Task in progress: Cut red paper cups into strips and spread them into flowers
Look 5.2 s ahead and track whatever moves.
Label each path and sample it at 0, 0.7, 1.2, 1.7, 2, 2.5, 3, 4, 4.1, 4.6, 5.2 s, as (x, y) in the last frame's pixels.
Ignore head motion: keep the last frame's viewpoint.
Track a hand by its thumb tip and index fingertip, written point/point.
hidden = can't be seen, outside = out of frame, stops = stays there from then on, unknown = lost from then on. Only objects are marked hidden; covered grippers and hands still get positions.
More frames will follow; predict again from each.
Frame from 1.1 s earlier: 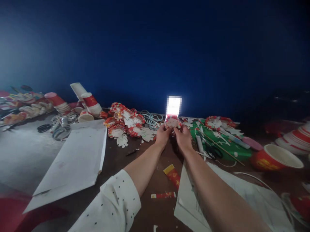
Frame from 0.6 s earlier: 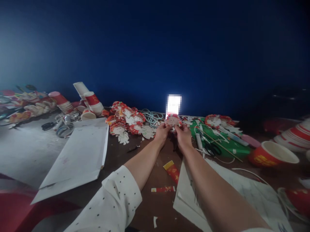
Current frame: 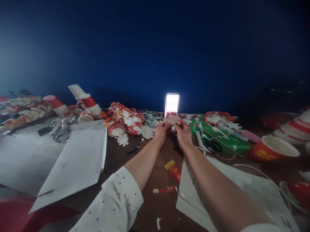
white paper leaf: hidden (180, 137) (180, 137) (180, 137) (180, 137) (180, 137) (182, 143) (168, 129) stops
right hand: (174, 123)/(175, 123) (192, 114)/(195, 109) (199, 115)/(197, 115) (182, 138)/(180, 134) (184, 138)/(182, 135) (183, 141)/(183, 140) (187, 144)/(189, 142) (172, 131)/(173, 128) (171, 131)/(173, 129) (173, 130)/(173, 127) (174, 131)/(174, 126)

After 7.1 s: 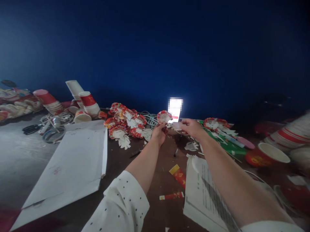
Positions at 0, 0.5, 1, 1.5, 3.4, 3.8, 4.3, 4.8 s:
red and white paper flower: (164, 117) (168, 119) (171, 119) (174, 121) (176, 123) (176, 122) (173, 124) (175, 127)
white paper leaf: (177, 126) (179, 129) (176, 133) (176, 133) (178, 134) stops
left hand: (166, 122)/(164, 122) (170, 123)/(168, 123) (173, 123)/(170, 124) (176, 125)/(173, 125) (177, 126)/(175, 127) (178, 127)/(176, 127) (175, 129)/(174, 129) (179, 129)/(177, 130)
right hand: (179, 127)/(179, 124) (181, 128)/(181, 129) (178, 130)/(176, 127) (177, 130)/(176, 126) (179, 126)/(177, 128) (179, 126)/(178, 128) (184, 128)/(185, 131) (199, 141)/(202, 141)

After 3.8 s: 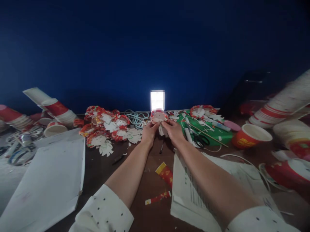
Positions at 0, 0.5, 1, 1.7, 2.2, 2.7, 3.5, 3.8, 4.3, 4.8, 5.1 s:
red and white paper flower: (159, 117) (156, 119) (158, 122) (153, 121) stops
white glue pen: (188, 135) (188, 135) (188, 135) (172, 109) (170, 111) (168, 113) (164, 118) (170, 116) (172, 117) (169, 117) (167, 118)
right hand: (162, 121)/(162, 123) (168, 122)/(170, 124) (185, 133)/(189, 132) (173, 105)/(173, 106) unknown

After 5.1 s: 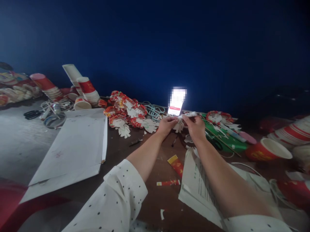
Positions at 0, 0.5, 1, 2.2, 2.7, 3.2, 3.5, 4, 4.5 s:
white paper leaf: (179, 126) (178, 127) (178, 127) (174, 124) (174, 123) (178, 119) (179, 119) (178, 122) (177, 125)
left hand: (179, 120)/(178, 119) (178, 120)/(177, 120) (178, 119)/(178, 120) (175, 117)/(177, 118) (173, 117)/(172, 112) (163, 112)/(167, 117) (171, 113)/(171, 110) unknown
right hand: (183, 115)/(185, 115) (189, 112)/(190, 115) (187, 113)/(188, 114) (190, 112)/(192, 112) (184, 114)/(183, 115) (182, 116)/(182, 117) (183, 115)/(183, 117) (186, 113)/(186, 111) (182, 117)/(182, 114)

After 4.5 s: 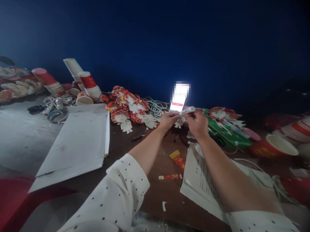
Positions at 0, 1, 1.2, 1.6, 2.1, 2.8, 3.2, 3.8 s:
white glue pen: (188, 110) (188, 110) (189, 111) (189, 111) (193, 111) (190, 112) (195, 110) (194, 112)
right hand: (185, 112)/(185, 109) (185, 112)/(185, 110) (187, 112)/(187, 110) (187, 112)/(188, 109) (189, 112)/(190, 109) (187, 113)/(188, 111) (191, 112)/(192, 110) (190, 112)/(192, 111)

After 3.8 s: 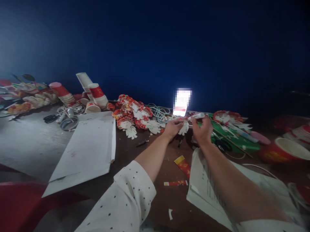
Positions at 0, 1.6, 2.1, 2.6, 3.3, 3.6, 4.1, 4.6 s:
right hand: (192, 117)/(194, 116) (188, 119)/(190, 118) (189, 119)/(191, 117) (192, 116)/(194, 115) (192, 116)/(193, 117) (190, 118)/(191, 116) (197, 115)/(197, 119) (200, 114)/(199, 116)

